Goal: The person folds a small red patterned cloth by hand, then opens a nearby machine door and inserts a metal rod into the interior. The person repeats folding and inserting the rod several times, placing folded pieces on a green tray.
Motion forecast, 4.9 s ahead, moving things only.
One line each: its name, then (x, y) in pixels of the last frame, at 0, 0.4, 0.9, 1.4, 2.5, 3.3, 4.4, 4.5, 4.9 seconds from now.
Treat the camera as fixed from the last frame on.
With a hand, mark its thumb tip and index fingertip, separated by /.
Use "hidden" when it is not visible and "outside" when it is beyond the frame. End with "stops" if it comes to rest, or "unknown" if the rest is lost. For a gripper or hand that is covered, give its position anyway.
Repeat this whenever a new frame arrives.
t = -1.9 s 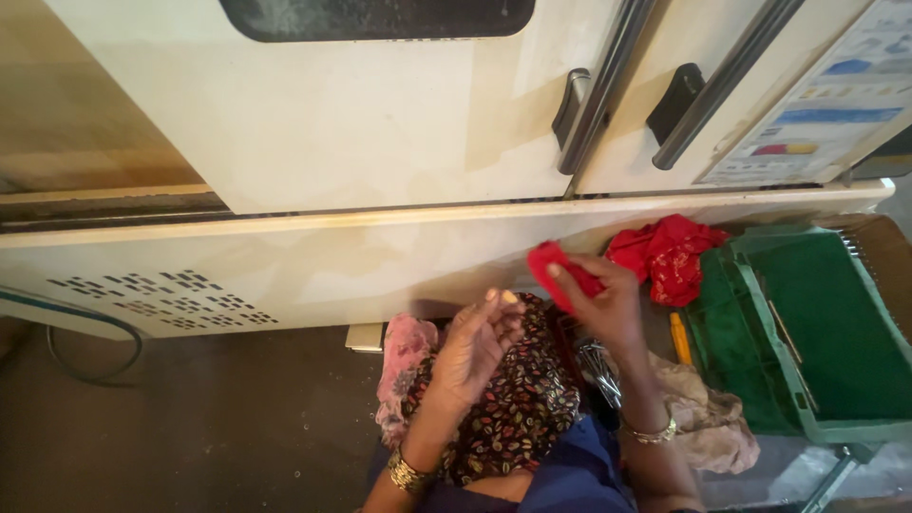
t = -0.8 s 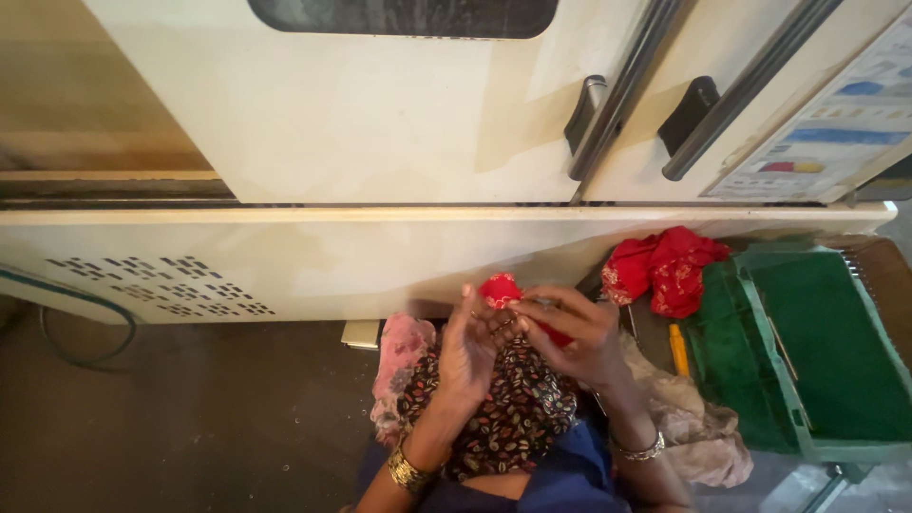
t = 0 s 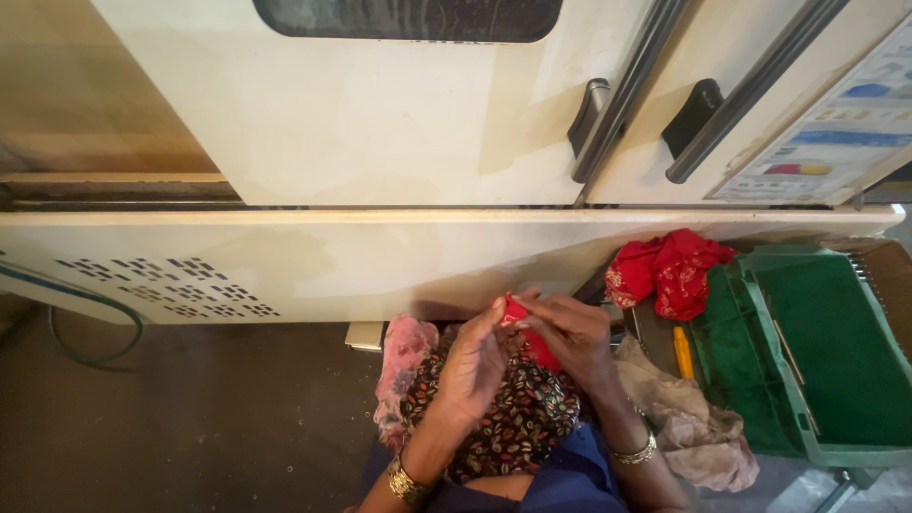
small red patterned cloth strip: (516, 312) (517, 325) (506, 313) (502, 339) (514, 302) (522, 330) (497, 311) (495, 307) (489, 312)
left hand: (495, 308)/(516, 301) (491, 305)/(516, 293) (489, 302)/(504, 304) (497, 287)/(503, 292) (500, 315)/(516, 313) (505, 330)/(527, 338) (479, 312)/(486, 315) (476, 308)/(482, 312) (455, 294)/(474, 295)
right hand: (526, 316)/(522, 293) (524, 317)/(521, 308) (513, 327)/(516, 316) (492, 372)/(499, 379) (537, 270)/(520, 250) (532, 314)/(524, 313) (516, 293)/(508, 281) (512, 295)/(504, 281) (507, 306)/(505, 299)

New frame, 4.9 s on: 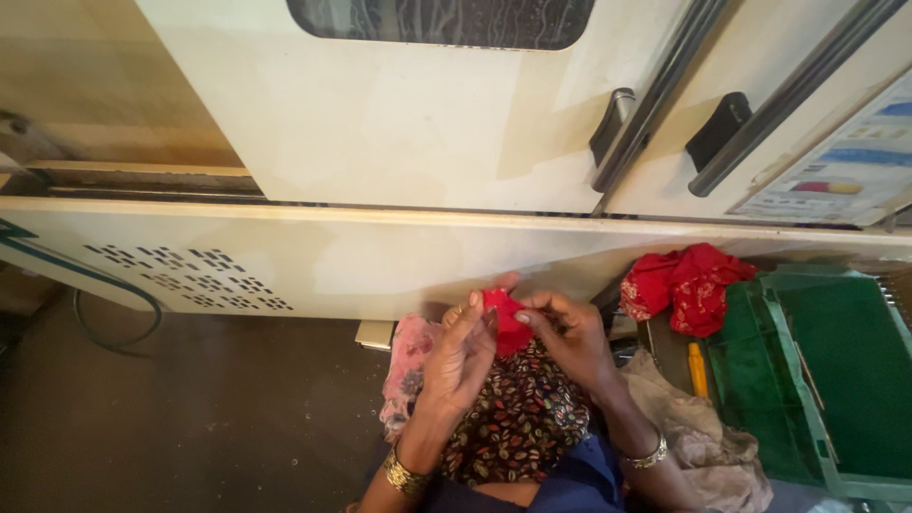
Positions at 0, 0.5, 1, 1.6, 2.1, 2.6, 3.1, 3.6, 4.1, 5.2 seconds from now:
small red patterned cloth strip: (506, 319) (511, 338) (500, 337) (509, 337) (521, 336) (516, 335) (513, 323) (511, 309) (505, 310) (498, 300)
left hand: (473, 299)/(492, 301) (474, 294)/(498, 291) (467, 301)/(483, 298) (498, 340)/(521, 351) (504, 338)/(521, 347) (503, 334)/(526, 339) (497, 321)/(520, 326) (494, 313)/(503, 320) (478, 302)/(485, 322) (482, 302)/(505, 296)
right hand: (524, 314)/(522, 307) (520, 338)/(513, 324) (514, 370)/(527, 362) (524, 335)/(514, 310) (543, 323)/(530, 308) (540, 336)/(538, 323) (540, 326)/(542, 322) (524, 319)/(529, 310) (520, 317)/(517, 307) (532, 297)/(524, 288)

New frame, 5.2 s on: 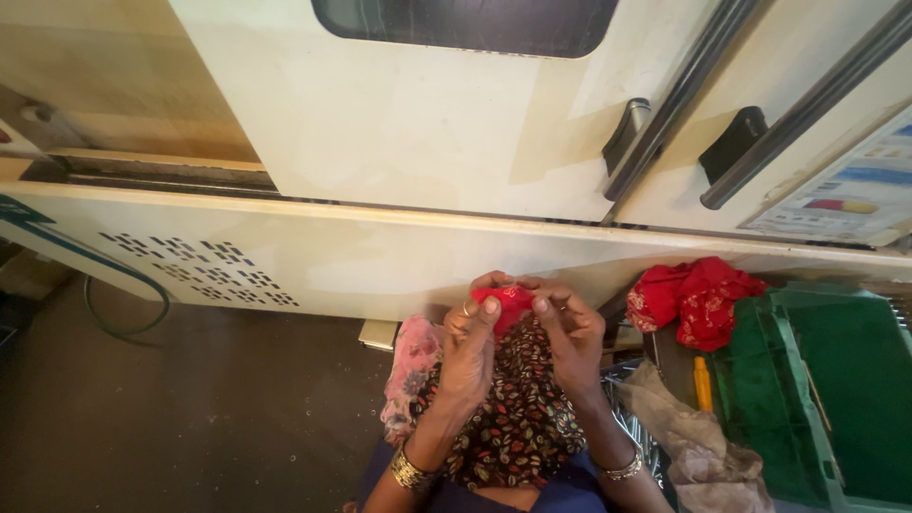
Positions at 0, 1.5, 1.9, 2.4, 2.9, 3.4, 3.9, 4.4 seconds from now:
small red patterned cloth strip: (506, 304) (527, 336) (537, 314) (500, 305) (505, 315) (508, 340) (512, 336) (523, 312)
left hand: (490, 305)/(513, 300) (491, 291)/(496, 272) (508, 327)/(502, 314) (497, 322)/(512, 327) (491, 314)/(507, 300) (469, 292)/(493, 300) (482, 293)/(498, 299) (504, 324)/(505, 321)
right hand: (540, 303)/(532, 294) (539, 345)/(525, 329) (549, 279)/(526, 283) (529, 305)/(520, 261) (531, 301)/(512, 287) (514, 313)/(502, 305) (518, 337)/(506, 334) (541, 279)/(517, 285)

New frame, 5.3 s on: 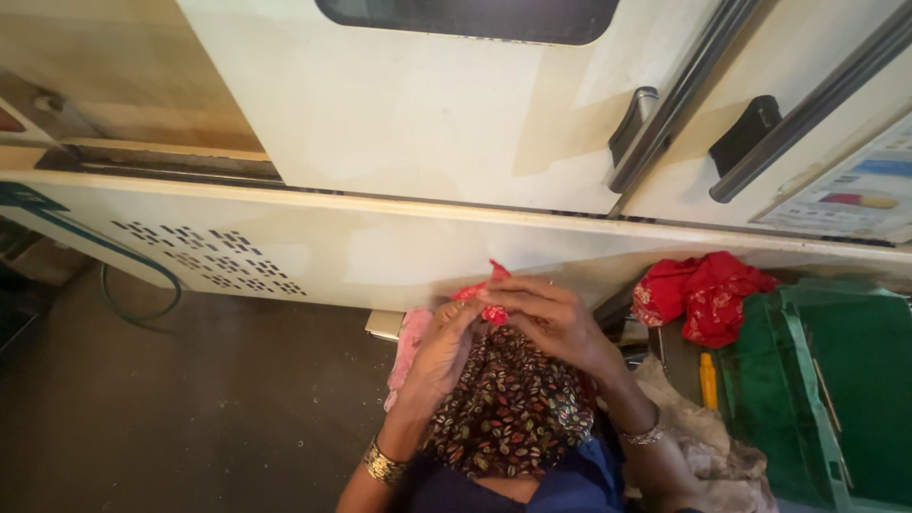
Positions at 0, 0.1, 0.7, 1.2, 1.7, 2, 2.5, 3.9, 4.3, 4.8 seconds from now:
small red patterned cloth strip: (487, 299) (493, 298) (493, 299) (508, 304) (493, 289) (521, 297) (521, 314) (493, 285) (507, 301) (504, 295)
left hand: (475, 301)/(489, 308) (474, 301)/(492, 308) (482, 300)/(497, 295) (491, 306)/(503, 289) (483, 304)/(497, 274) (490, 326)/(503, 305) (483, 338)/(508, 336) (488, 300)/(506, 295) (489, 304)/(509, 319) (499, 312)/(511, 304)
right hand: (506, 320)/(487, 296) (512, 306)/(492, 289) (524, 300)/(510, 287) (517, 298)/(505, 288) (535, 328)/(516, 303) (551, 304)/(529, 280) (527, 294)/(517, 286) (498, 332)/(500, 325) (529, 327)/(513, 312) (524, 333)/(520, 341)

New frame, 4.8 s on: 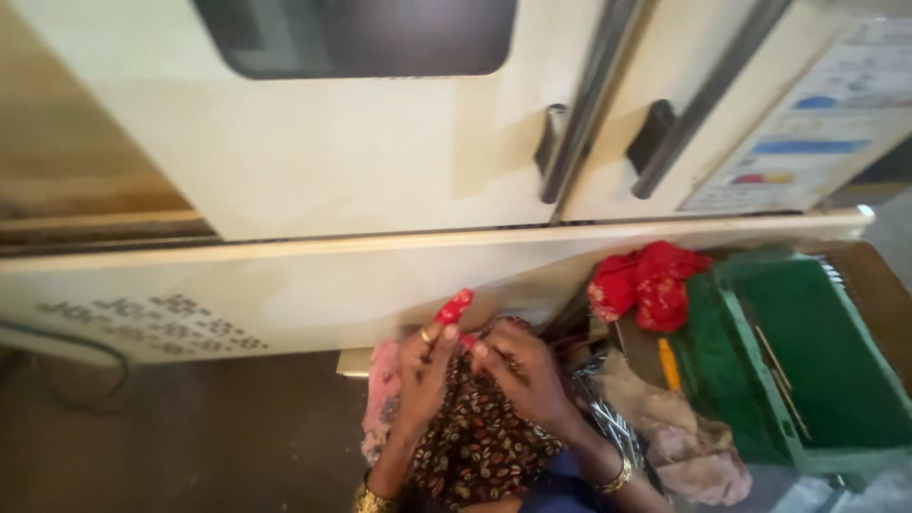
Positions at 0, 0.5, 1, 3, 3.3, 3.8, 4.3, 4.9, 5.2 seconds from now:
small red patterned cloth strip: (456, 313) (463, 311) (522, 287) hidden outside hidden hidden (3, 2) outside
cream sliding machine door with window: (363, 114) (363, 114) (363, 114) (352, 134) (332, 37) (257, 84) (167, 105) (37, 87) outside
metal rod: hidden hidden hidden hidden hidden hidden (602, 225) (420, 136) (421, 19)
left hand: (453, 332)/(466, 321) (470, 330)/(478, 320) (526, 300)/(526, 298) (351, 2)/outside outside outside (62, 81)/(101, 57) (28, 20)/outside outside/(30, 1)
right hand: (480, 349)/(478, 357) (497, 349)/(483, 328) (530, 331)/(521, 349) (744, 379)/(741, 376) (793, 429)/(785, 435) (814, 367)/(828, 359) (609, 230)/(586, 207) (445, 146)/(436, 142) (405, 8)/(399, 8)

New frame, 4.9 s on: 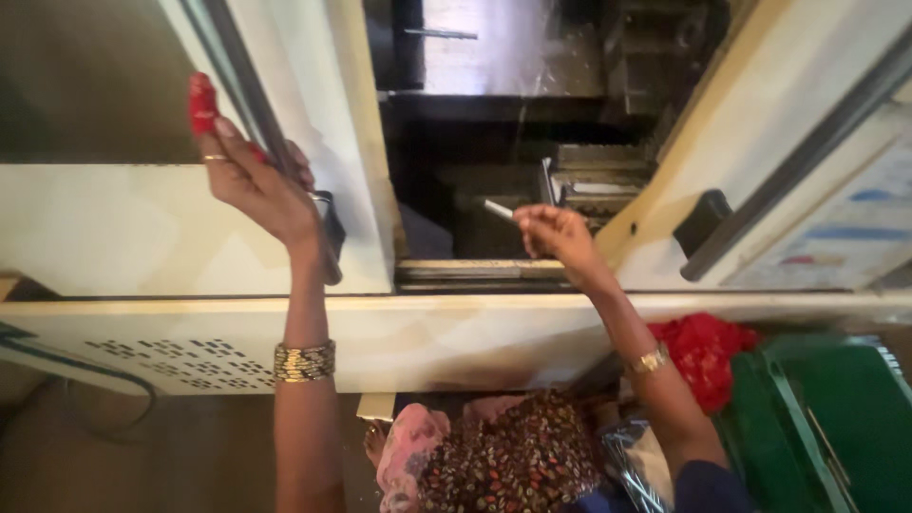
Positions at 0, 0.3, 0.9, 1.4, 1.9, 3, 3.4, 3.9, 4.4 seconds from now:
small red patterned cloth strip: (202, 105) (184, 106) (187, 106) (191, 111) (190, 114) (204, 109) (236, 102) (319, 109) (468, 125)
cream sliding machine door with window: (200, 164) (149, 142) (142, 127) (149, 132) (155, 128) (155, 126) (253, 140) (379, 176) (483, 172)
metal rod: (506, 214) (503, 100) (481, 30) (431, 36) (417, 36) (420, 31) (446, 23) (446, 23) hidden
metal rod: (442, 34) (442, 34) (471, 51) (447, 65) (447, 50) (442, 63) (515, 166) outside outside
left hand: (221, 122)/(221, 89) (199, 116)/(216, 101) (204, 119)/(195, 86) (208, 123)/(203, 92) (207, 125)/(211, 102) (219, 120)/(239, 108) (241, 118)/(248, 87) (324, 140)/(347, 149) (484, 144)/(479, 108)
right hand: (525, 222)/(514, 215) (489, 90)/(481, 88) (505, 17)/(484, 20) (466, 12)/(446, 25) (438, 33)/(443, 40) (429, 80)/(440, 22) (504, 165)/(513, 122) outside outside

